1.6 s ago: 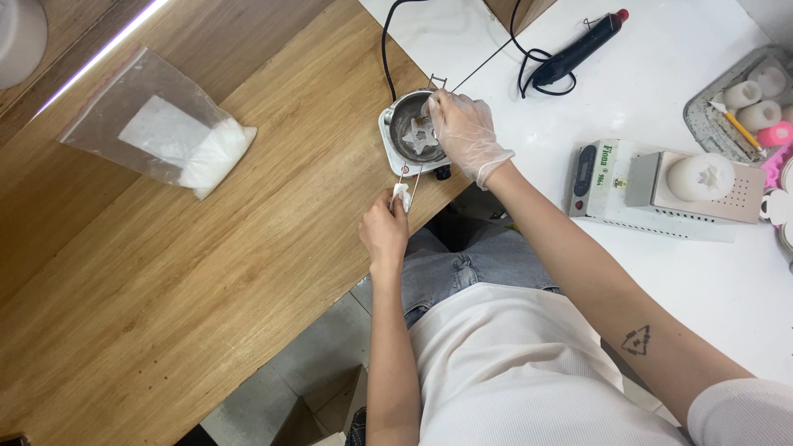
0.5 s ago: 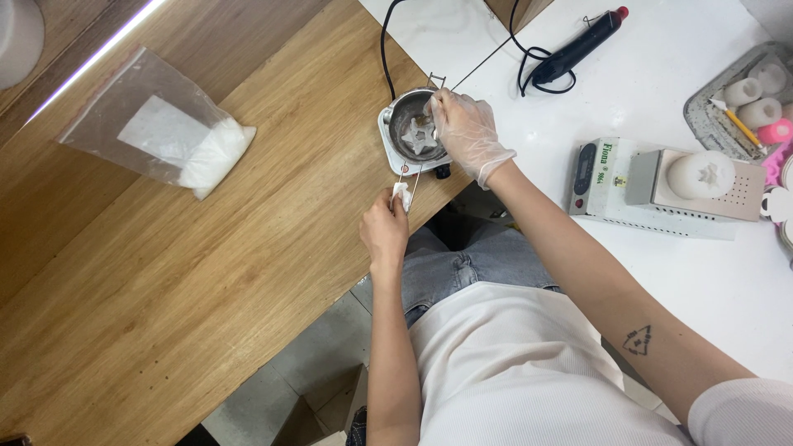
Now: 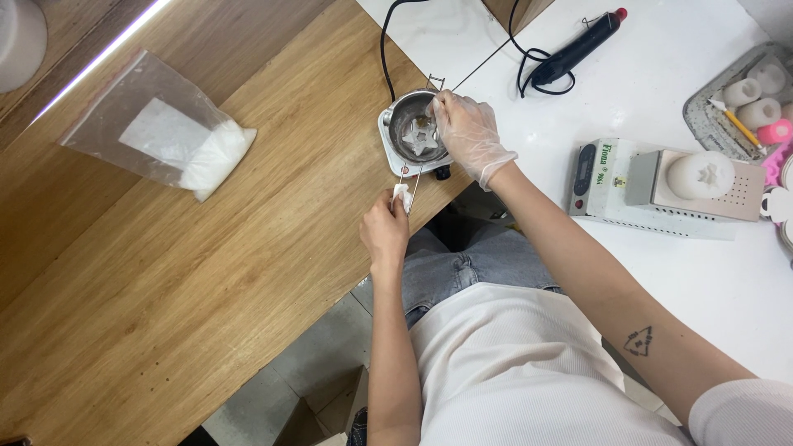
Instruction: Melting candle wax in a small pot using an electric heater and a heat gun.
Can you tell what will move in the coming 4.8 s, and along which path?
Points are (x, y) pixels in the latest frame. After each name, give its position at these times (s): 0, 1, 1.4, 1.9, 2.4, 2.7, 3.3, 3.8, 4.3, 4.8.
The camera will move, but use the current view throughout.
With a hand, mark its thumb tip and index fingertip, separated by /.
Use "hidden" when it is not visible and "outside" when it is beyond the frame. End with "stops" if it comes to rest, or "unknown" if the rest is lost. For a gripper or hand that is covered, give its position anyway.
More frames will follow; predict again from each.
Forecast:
small gold spoon: (430, 113) (438, 110) (437, 116) (436, 119) (437, 119) (440, 117) (445, 110) (450, 103) (463, 110) (459, 117)
right hand: (436, 102)/(437, 112) (448, 93)/(446, 106) (443, 104)/(445, 115) (441, 109)/(446, 117) (445, 109)/(449, 116) (448, 107)/(450, 115) (465, 90)/(460, 104) (477, 81)/(467, 95) (505, 94)/(489, 99) (493, 105)/(480, 109)

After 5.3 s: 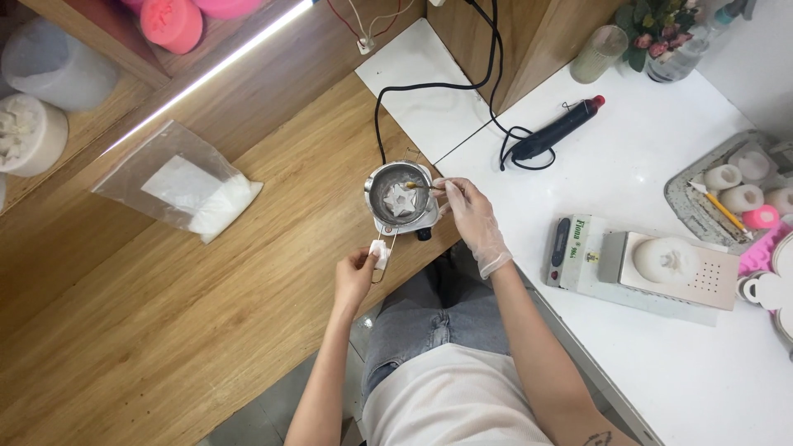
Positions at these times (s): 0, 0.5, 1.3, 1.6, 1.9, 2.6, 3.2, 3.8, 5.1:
small steel melting pot with wire handle: (399, 195) (399, 195) (384, 197) (383, 199) (383, 201) (391, 196) (388, 197) stops
small gold spoon: (424, 187) (427, 190) (411, 181) (383, 178) (369, 174) (364, 181) stops
black heat gun with red nozzle: (558, 129) (558, 129) (558, 129) (558, 129) (558, 129) (545, 136) (562, 131) (561, 131) (512, 202)
left hand: (374, 252)/(376, 251) (378, 251)/(377, 250) (360, 254)/(361, 250) (361, 254)/(359, 252) (358, 255)/(359, 248) (370, 255)/(369, 251) (374, 257)/(372, 254) (381, 260)/(377, 256) (380, 264)/(377, 260)
right hand: (448, 185)/(436, 186) (451, 192)/(437, 193) (412, 184)/(404, 186) (363, 174)/(367, 183) (344, 167)/(351, 166) (539, 155)/(532, 142) (528, 139)/(529, 116) (612, 71)/(590, 87) (565, 175)/(549, 178)

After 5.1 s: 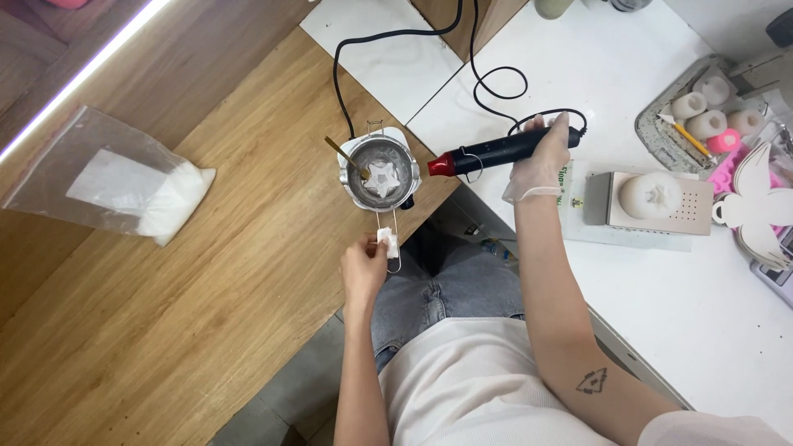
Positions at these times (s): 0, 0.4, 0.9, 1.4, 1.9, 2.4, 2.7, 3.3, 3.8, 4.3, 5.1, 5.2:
black heat gun with red nozzle: (502, 151) (493, 162) (490, 163) (489, 163) (488, 162) (488, 163) (489, 162) (489, 163) (490, 162) (491, 166) (486, 171) (486, 172)
right hand: (567, 115)/(549, 121) (553, 133)/(534, 141) (548, 138)/(530, 144) (547, 139)/(530, 145) (546, 139)/(529, 144) (546, 141)/(529, 146) (546, 142)/(528, 146) (548, 141)/(531, 145) (548, 144)/(531, 145) (548, 146)/(531, 150) (543, 154)/(527, 157) (544, 154)/(528, 156)

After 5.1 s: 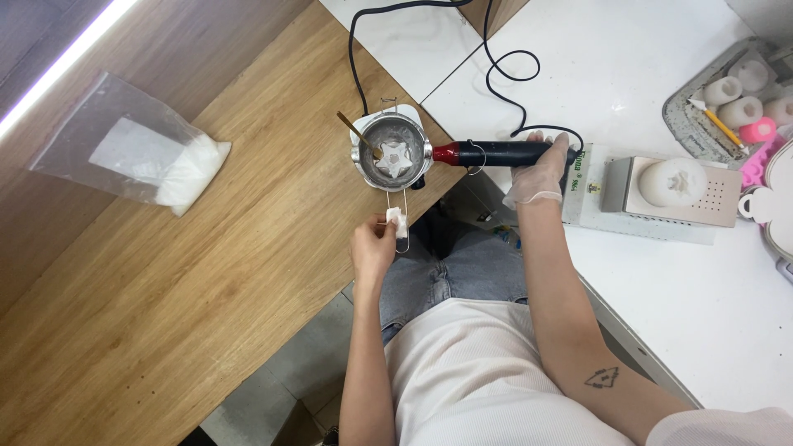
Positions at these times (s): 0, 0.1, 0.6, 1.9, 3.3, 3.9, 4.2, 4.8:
black heat gun with red nozzle: (503, 154) (503, 154) (505, 154) (502, 152) (519, 147) (511, 113) (505, 78) (508, 63)
right hand: (565, 137)/(548, 140) (566, 137)/(548, 139) (568, 140)/(550, 141) (568, 144)/(548, 143) (589, 133)/(570, 134) (578, 58)/(560, 71) (568, 10)/(554, 27) outside/(549, 2)

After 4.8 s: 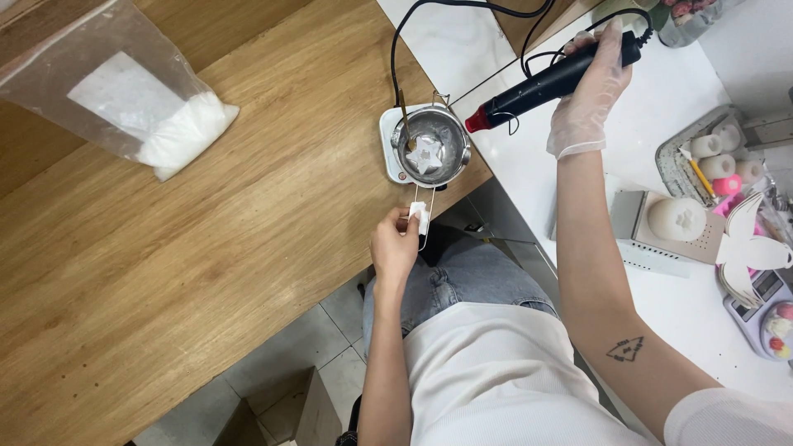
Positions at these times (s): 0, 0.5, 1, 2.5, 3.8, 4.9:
black heat gun with red nozzle: (551, 83) (536, 79) (525, 70) (464, 53) (487, 79) (448, 125)
right hand: (617, 21)/(599, 38) (597, 19)/(583, 28) (582, 8)/(569, 19) outside (520, 22)/(509, 32) (441, 91)/(449, 93)

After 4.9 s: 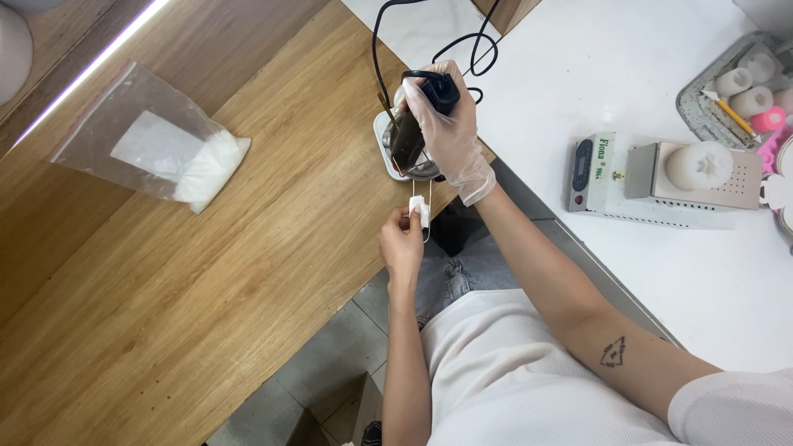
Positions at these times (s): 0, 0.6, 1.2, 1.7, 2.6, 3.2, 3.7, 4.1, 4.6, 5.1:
black heat gun with red nozzle: (420, 119) (427, 140) (454, 166) (486, 166) (489, 168) (486, 102) (452, 94) stops
right hand: (405, 88)/(414, 88) (405, 128)/(415, 120) (436, 158)/(451, 148) (488, 148)/(502, 145) (496, 147)/(507, 145) (490, 73)/(499, 68) (437, 70)/(444, 64) stops

